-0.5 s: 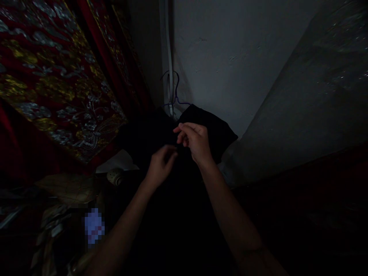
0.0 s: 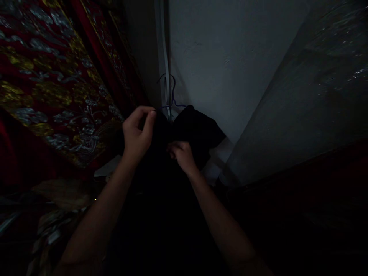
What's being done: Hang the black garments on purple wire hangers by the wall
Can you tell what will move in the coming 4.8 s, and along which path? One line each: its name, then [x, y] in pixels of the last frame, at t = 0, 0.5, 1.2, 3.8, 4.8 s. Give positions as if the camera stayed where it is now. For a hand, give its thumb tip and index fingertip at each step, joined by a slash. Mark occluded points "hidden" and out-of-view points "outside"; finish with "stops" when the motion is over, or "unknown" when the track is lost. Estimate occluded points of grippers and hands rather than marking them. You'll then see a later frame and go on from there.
black short-sleeved garment: [168, 180] [166, 195] [178, 216] [182, 183] [158, 187]
purple wire hanger: [171, 112] [171, 112] [171, 112] [191, 99] [146, 131]
right hand: [171, 143]/[170, 151] [182, 172]/[182, 181] [192, 155]/[180, 154] [246, 115]/[238, 123] [196, 121]/[195, 124]

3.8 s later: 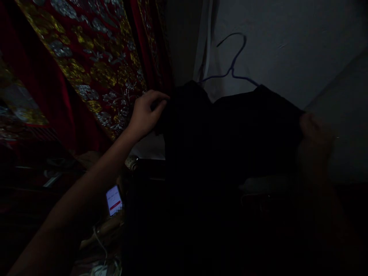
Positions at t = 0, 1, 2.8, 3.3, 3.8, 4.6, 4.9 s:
black short-sleeved garment: [207, 176] [182, 175] [186, 167] [188, 169] [187, 170] [189, 169] [193, 168]
purple wire hanger: [231, 88] [178, 118] [204, 103] stops
left hand: [168, 102]/[170, 99] [165, 107]/[164, 103] unknown
right hand: [301, 112]/[285, 121] [231, 114]/[227, 118] [185, 156]/[185, 162] [185, 150]/[184, 159] [188, 161]/[187, 171] [201, 113]/[198, 124] [197, 119]/[194, 131]

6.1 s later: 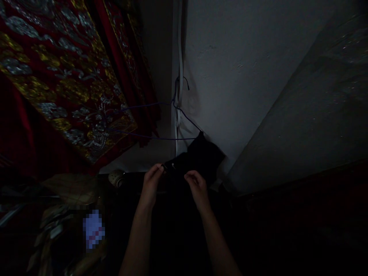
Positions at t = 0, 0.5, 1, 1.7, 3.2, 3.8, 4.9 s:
black short-sleeved garment: [177, 203] [180, 220] [173, 202] [173, 198] [185, 185] [179, 177] [165, 194]
purple wire hanger: [172, 123] [172, 123] [172, 123] [172, 123] [181, 121] [177, 114] [184, 136]
left hand: [166, 168]/[166, 170] [178, 175]/[182, 177] [148, 163]/[148, 168] [137, 149]/[138, 150] [146, 122]/[151, 118] [139, 123]/[141, 123] unknown
right hand: [185, 176]/[185, 177] [187, 170]/[179, 169] [197, 135]/[203, 142] [201, 138]/[207, 145] unknown

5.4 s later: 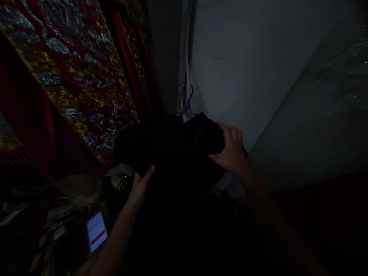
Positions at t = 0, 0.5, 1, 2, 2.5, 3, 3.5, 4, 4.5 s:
black short-sleeved garment: [175, 184] [171, 187] [185, 189] [186, 182] [187, 184] [175, 198] [183, 226] [180, 207] [187, 205]
left hand: [153, 167]/[148, 163] [153, 186]/[150, 184] [183, 200]/[185, 197] [187, 184]/[187, 184] [178, 131]/[181, 131] [139, 166]/[138, 169] [185, 175]/[187, 176] [173, 179]/[176, 171] [162, 182]/[161, 183]
right hand: [207, 150]/[217, 123] [180, 176]/[182, 185] [183, 188]/[186, 204] [191, 139]/[188, 145] [190, 149]/[190, 155] [191, 182]/[188, 189] [180, 181]/[177, 174] [195, 148]/[190, 138] [219, 142]/[223, 150]

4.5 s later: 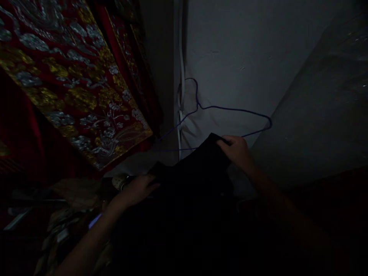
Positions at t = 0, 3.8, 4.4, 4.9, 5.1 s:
black short-sleeved garment: [187, 207] hidden [176, 201] [186, 187] [186, 186]
purple wire hanger: [202, 127] hidden [152, 154] [182, 123] [182, 123]
right hand: [218, 140]/[223, 148] [205, 171]/[203, 155] [219, 136]/[213, 138] [247, 123]/[240, 123] [241, 132]/[242, 128]

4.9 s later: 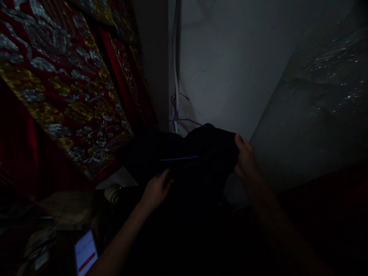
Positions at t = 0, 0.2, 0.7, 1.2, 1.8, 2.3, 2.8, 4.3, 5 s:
black short-sleeved garment: [181, 195] [181, 194] [178, 192] [177, 194] [177, 193] [171, 193] [170, 194] [179, 206] [176, 237]
left hand: [172, 180]/[173, 170] [171, 189]/[169, 191] [171, 201]/[171, 195] [186, 205]/[188, 210] [170, 157]/[172, 148] [147, 128]/[148, 128] [141, 138]/[140, 136] [164, 181]/[163, 184] [175, 187]/[179, 183]
right hand: [234, 133]/[229, 133] [230, 141]/[231, 138] [168, 197]/[174, 206] [190, 177]/[191, 185] [181, 142]/[180, 149] [180, 167]/[181, 173] [180, 181]/[183, 189] [184, 187]/[184, 197] [168, 202]/[165, 189]

